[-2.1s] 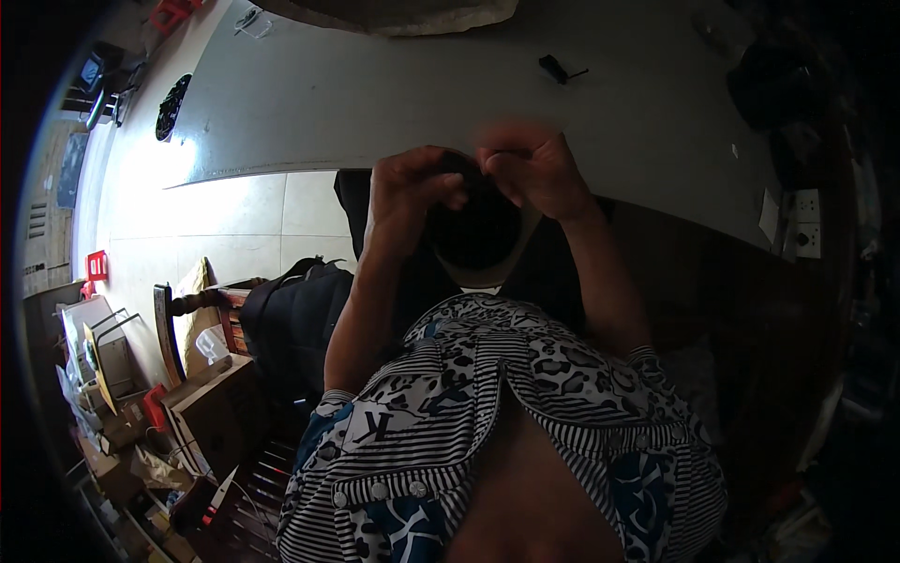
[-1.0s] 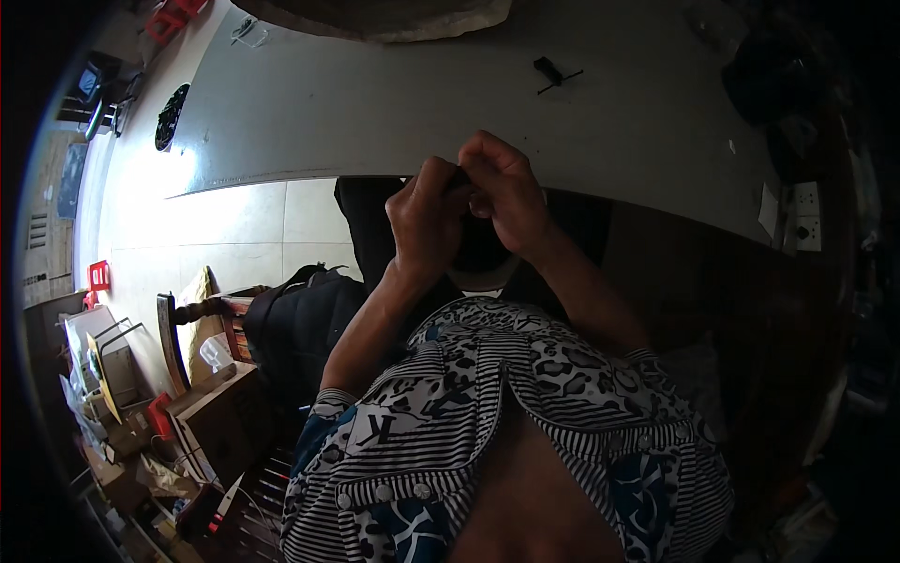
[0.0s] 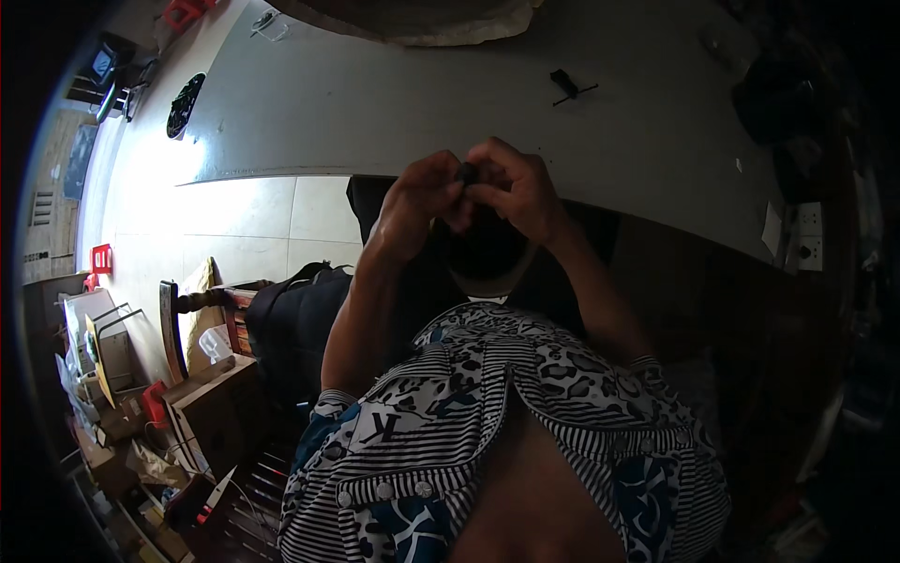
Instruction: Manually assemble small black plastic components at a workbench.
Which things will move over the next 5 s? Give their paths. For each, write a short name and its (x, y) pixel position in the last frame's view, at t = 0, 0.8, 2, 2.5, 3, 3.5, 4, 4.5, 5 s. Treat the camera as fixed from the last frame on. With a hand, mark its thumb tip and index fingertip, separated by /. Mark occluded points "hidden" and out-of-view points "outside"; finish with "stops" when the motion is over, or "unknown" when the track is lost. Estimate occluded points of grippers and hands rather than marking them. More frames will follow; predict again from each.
small black plastic part: (467, 175) (451, 201) hidden hidden hidden hidden hidden hidden hidden
small black plastic part: (565, 84) (565, 84) (481, 172) (480, 168) (497, 157) (475, 172) (465, 185) (459, 196) hidden
left hand: (457, 175)/(462, 177) (440, 192)/(453, 194) (480, 176)/(474, 168) (488, 180)/(477, 169) (488, 178)/(476, 160) (474, 182)/(471, 180) (457, 167)/(458, 186) (441, 188)/(449, 196) (358, 138)/(362, 133)
right hand: (472, 180)/(473, 164) (538, 124)/(535, 106) (495, 152)/(499, 150) (488, 159)/(489, 167) (505, 135)/(493, 153) (499, 153)/(493, 157) (467, 197)/(474, 180) (465, 212)/(465, 190) (472, 53)/(469, 27)

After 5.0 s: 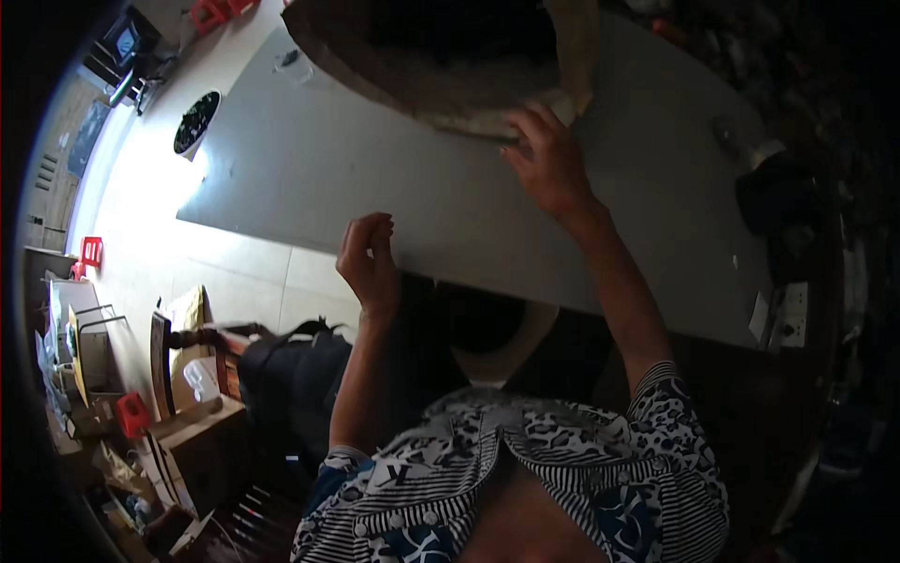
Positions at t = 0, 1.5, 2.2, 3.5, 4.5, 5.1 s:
pile of black plastic parts: hidden (451, 82) (465, 151) (509, 169) stops
small black plastic part: hidden hidden hidden (577, 259) (537, 292) (532, 283)
small black plastic part: hidden hidden hidden (598, 272) (593, 297) (583, 298)
left hand: (380, 224)/(385, 219) (480, 159)/(462, 87) (481, 219)/(471, 170) (557, 271)/(575, 236) (531, 298)/(538, 275) (529, 298)/(533, 275)
right hand: (506, 149)/(506, 121) (470, 62)/(486, 45) (511, 167)/(512, 126) (613, 271)/(595, 241) (563, 295)/(571, 284) (552, 290)/(557, 290)

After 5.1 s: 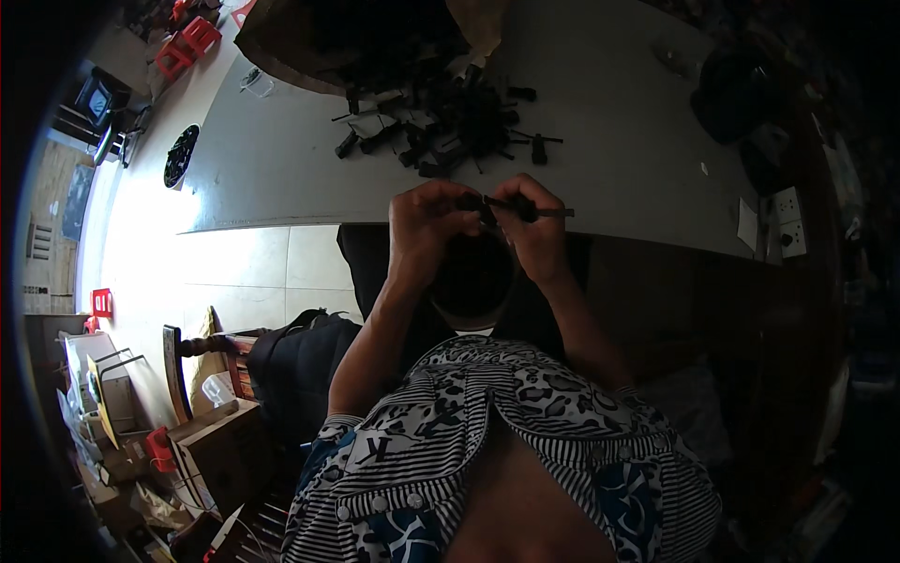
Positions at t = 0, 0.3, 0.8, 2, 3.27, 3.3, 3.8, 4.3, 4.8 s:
small black plastic part: (472, 204) (472, 205) (470, 210) (477, 204) (455, 234) (456, 236) hidden hidden hidden
small black plastic part: (525, 208) (520, 209) (519, 220) (512, 212) (477, 245) (478, 247) (494, 228) (473, 250) (466, 247)
left hand: (473, 219)/(473, 197) (474, 218)/(476, 197) (469, 203)/(471, 197) (466, 228)/(467, 205) (452, 225)/(453, 237) (452, 226)/(454, 237) (452, 256)/(450, 226) (461, 250)/(470, 237) (458, 253)/(458, 233)
right hand: (492, 206)/(497, 205) (487, 206)/(495, 206) (481, 215)/(490, 213) (493, 209)/(490, 205) (458, 243)/(463, 232) (456, 245)/(462, 232) (472, 222)/(457, 221) (450, 252)/(450, 203) (482, 233)/(483, 232)

